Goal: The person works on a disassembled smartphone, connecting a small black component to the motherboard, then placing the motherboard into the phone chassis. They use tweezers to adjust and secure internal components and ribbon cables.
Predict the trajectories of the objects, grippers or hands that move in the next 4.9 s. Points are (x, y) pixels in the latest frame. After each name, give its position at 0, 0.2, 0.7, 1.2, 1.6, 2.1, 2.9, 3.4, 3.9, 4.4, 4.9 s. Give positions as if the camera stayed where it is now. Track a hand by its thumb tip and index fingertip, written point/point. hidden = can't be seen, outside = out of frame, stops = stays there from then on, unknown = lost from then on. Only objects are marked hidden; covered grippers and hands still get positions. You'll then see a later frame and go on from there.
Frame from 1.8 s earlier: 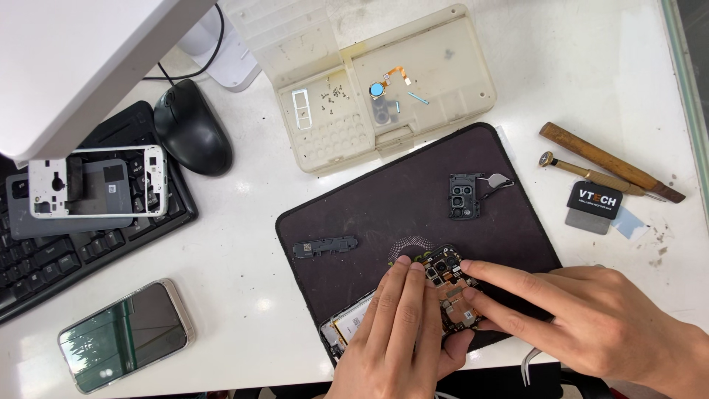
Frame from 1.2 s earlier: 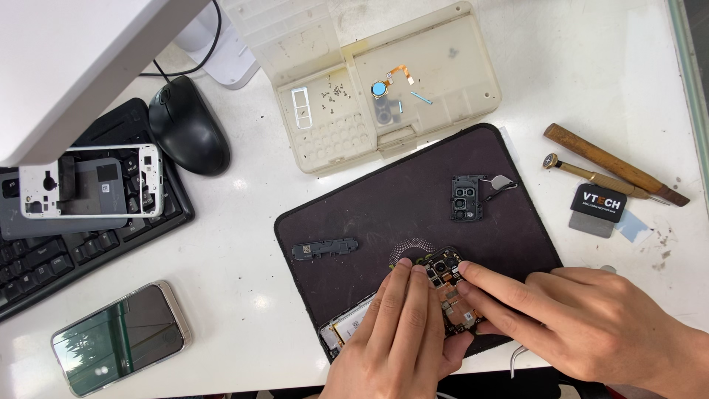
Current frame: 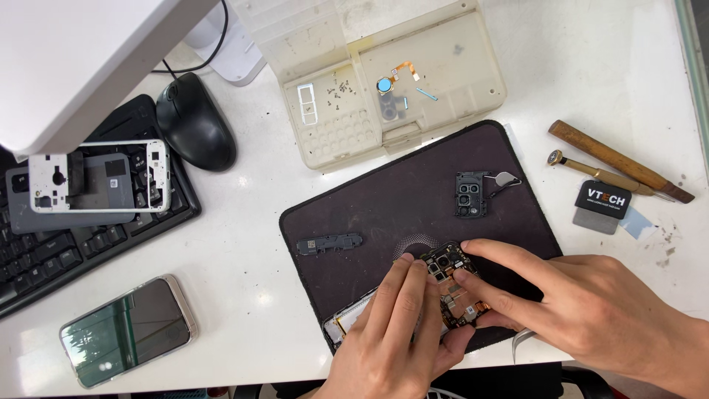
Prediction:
phone motherboard: (454, 286) (455, 285) (455, 285) (457, 283) (456, 281) (452, 279) (458, 286) (459, 287) (461, 290) (463, 289) (468, 291)
phone chassis with battery: (388, 308) (391, 308) (392, 309) (396, 311) (399, 309) (397, 306) (404, 313) (405, 314) (407, 317) (410, 316) (413, 318)
curved metal tweezers: (525, 336) (526, 340) (526, 334) (543, 330) (564, 336) (559, 361) (538, 319) (532, 323) (530, 289) (527, 270) (540, 254)
left hand: (467, 332)/(428, 289) (473, 343)/(433, 289) (463, 353)/(440, 289) (453, 346)/(462, 303) (457, 341)/(460, 302) (456, 340)/(456, 306) (464, 337)/(463, 311) (467, 336)/(428, 267) (461, 341)/(426, 268) (461, 340)/(427, 264) (463, 344)/(427, 258)
right hand: (496, 327)/(474, 281) (500, 324)/(477, 278) (506, 328)/(479, 287) (490, 318)/(471, 280) (526, 313)/(497, 283) (532, 326)/(498, 298) (511, 298)/(476, 264) (503, 300)/(477, 262) (489, 279)/(463, 253) (477, 264)/(460, 247) (478, 254)/(467, 249)

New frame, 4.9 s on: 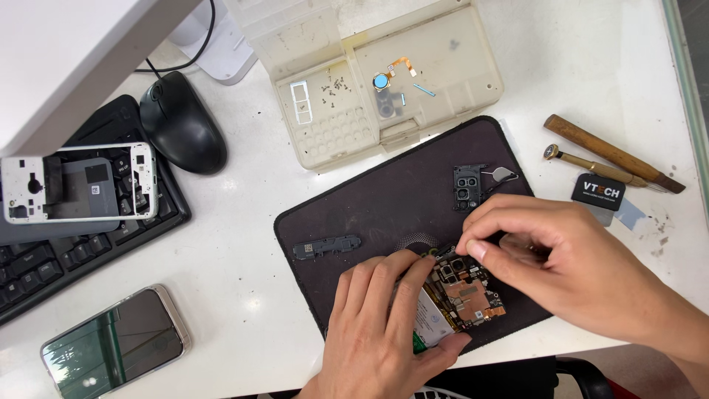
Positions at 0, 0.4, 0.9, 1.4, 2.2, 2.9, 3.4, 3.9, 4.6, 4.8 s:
phone motherboard: (465, 290) (464, 285) (465, 289) (458, 287) (457, 286) (458, 285) (458, 287) (453, 287) stops
phone chassis with battery: (412, 320) (412, 313) (409, 318) (404, 315) (401, 311) stops
curved metal tweezers: (534, 250) (550, 257) (546, 339) (533, 330) (535, 346) (541, 338) (537, 347) (528, 348) (519, 351) (520, 351)
left hand: (463, 344)/(423, 259) (470, 338)/(430, 260) (471, 336)/(434, 270) (471, 334)/(423, 270) (467, 330)/(421, 273) (457, 346)/(444, 304) (457, 346)/(441, 310) (456, 347)/(438, 311) (445, 334)/(435, 327) (468, 338)/(440, 318)
right hand: (473, 253)/(462, 248) (499, 263)/(479, 248) (504, 340)/(489, 297) (512, 311)/(486, 289) (516, 313)/(484, 283) (508, 311)/(483, 286) (506, 316)/(485, 288) (520, 310)/(477, 286) (521, 300)/(473, 287) (515, 301)/(473, 286)

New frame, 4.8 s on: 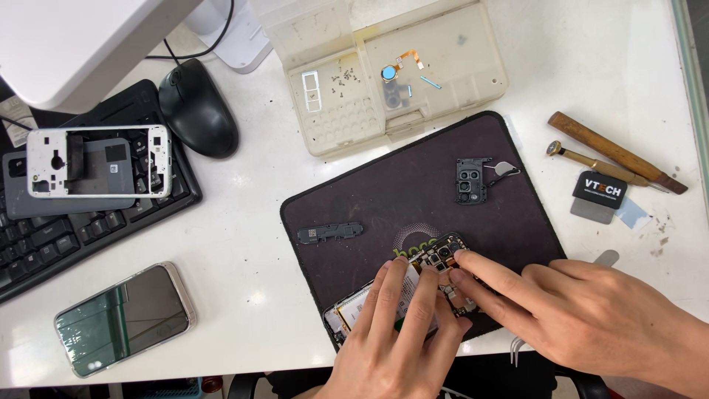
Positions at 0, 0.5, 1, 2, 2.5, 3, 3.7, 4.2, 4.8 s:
phone motherboard: (452, 277) (448, 275) (455, 276) (452, 276) (457, 279) (455, 276) (455, 277) (458, 279) (459, 305)
phone chassis with battery: (399, 299) (397, 298) (404, 298) (402, 299) (405, 301) (406, 298) (405, 300) (405, 301) (405, 318)
curved metal tweezers: (518, 344) (518, 339) (506, 347) (514, 339) (560, 325) (536, 275) (535, 260) (535, 264) (541, 330)
left hand: (466, 328)/(439, 308) (449, 316)/(444, 309) (451, 326)/(438, 303) (454, 335)/(442, 297) (453, 335)/(439, 297) (455, 330)/(438, 298) (453, 332)/(432, 295) (453, 333)/(436, 274) (440, 346)/(436, 288)
right hand: (516, 295)/(473, 278) (514, 296)/(471, 274) (525, 308)/(473, 273) (527, 298)/(466, 270) (511, 313)/(487, 272) (483, 295)/(481, 265) (485, 282)/(483, 257) (485, 281)/(465, 238) (509, 322)/(481, 287)

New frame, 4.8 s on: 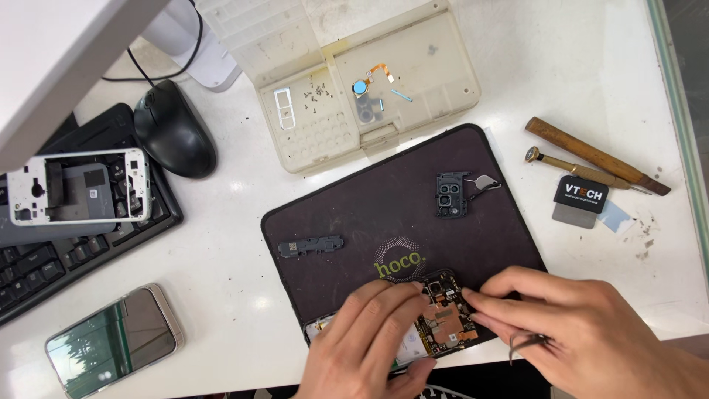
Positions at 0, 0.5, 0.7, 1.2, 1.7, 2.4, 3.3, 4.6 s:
phone motherboard: (445, 315) (443, 310) (443, 317) (446, 321) (449, 326) (446, 319) (437, 298) (439, 303)
phone chassis with battery: (390, 330) (393, 325) (387, 332) (384, 335) (385, 338) (385, 329) (383, 310) (384, 314)
curved metal tweezers: (528, 339) (521, 292) (524, 277) (541, 296) (539, 302) (547, 295) (533, 238) (489, 332)
left hand: (426, 357)/(419, 300) (426, 361)/(385, 283) (421, 357)/(389, 289) (421, 351)/(427, 312) (421, 334)/(431, 312) (420, 353)/(430, 308) (423, 352)/(411, 258) (437, 347)/(427, 272)
right hand: (497, 330)/(468, 295) (469, 291)/(453, 269) (459, 285)/(454, 273) (474, 310)/(450, 290) (472, 318)/(445, 300) (481, 301)/(455, 287) (533, 252)/(527, 213) (508, 357)/(492, 331)

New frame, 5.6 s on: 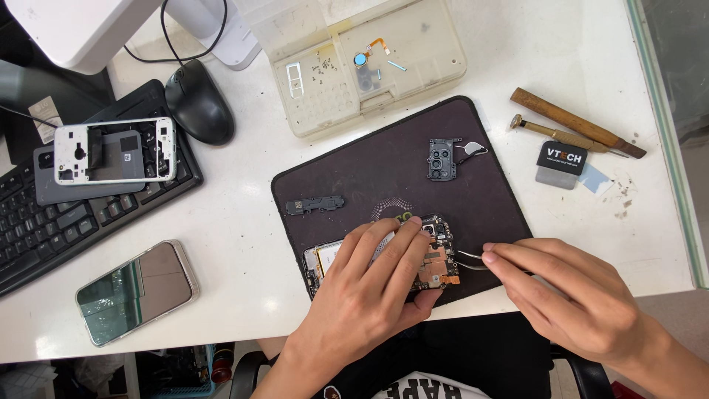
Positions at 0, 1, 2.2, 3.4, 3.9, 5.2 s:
curved metal tweezers: (483, 262) (491, 294) (495, 296) (485, 285) (488, 275) (499, 282)
left hand: (430, 290)/(423, 237) (439, 289)/(417, 233) (439, 297)/(403, 226) (435, 296)/(402, 235) (436, 300)/(402, 246) (432, 293)/(404, 246)
right hand: (502, 277)/(492, 257) (462, 278)/(459, 240) (462, 286)/(453, 239) (458, 297)/(446, 230) (454, 299)/(447, 234) (453, 292)/(448, 238)

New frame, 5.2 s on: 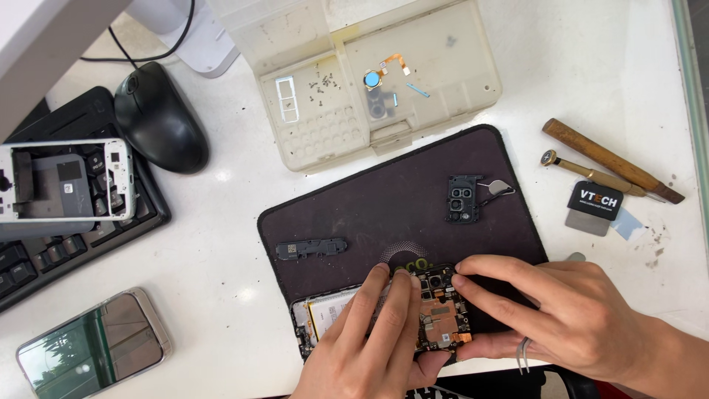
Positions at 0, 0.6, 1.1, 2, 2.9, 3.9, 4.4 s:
curved metal tweezers: (524, 347) (526, 355) (525, 363) (524, 363) (517, 342) (516, 339) (513, 346)

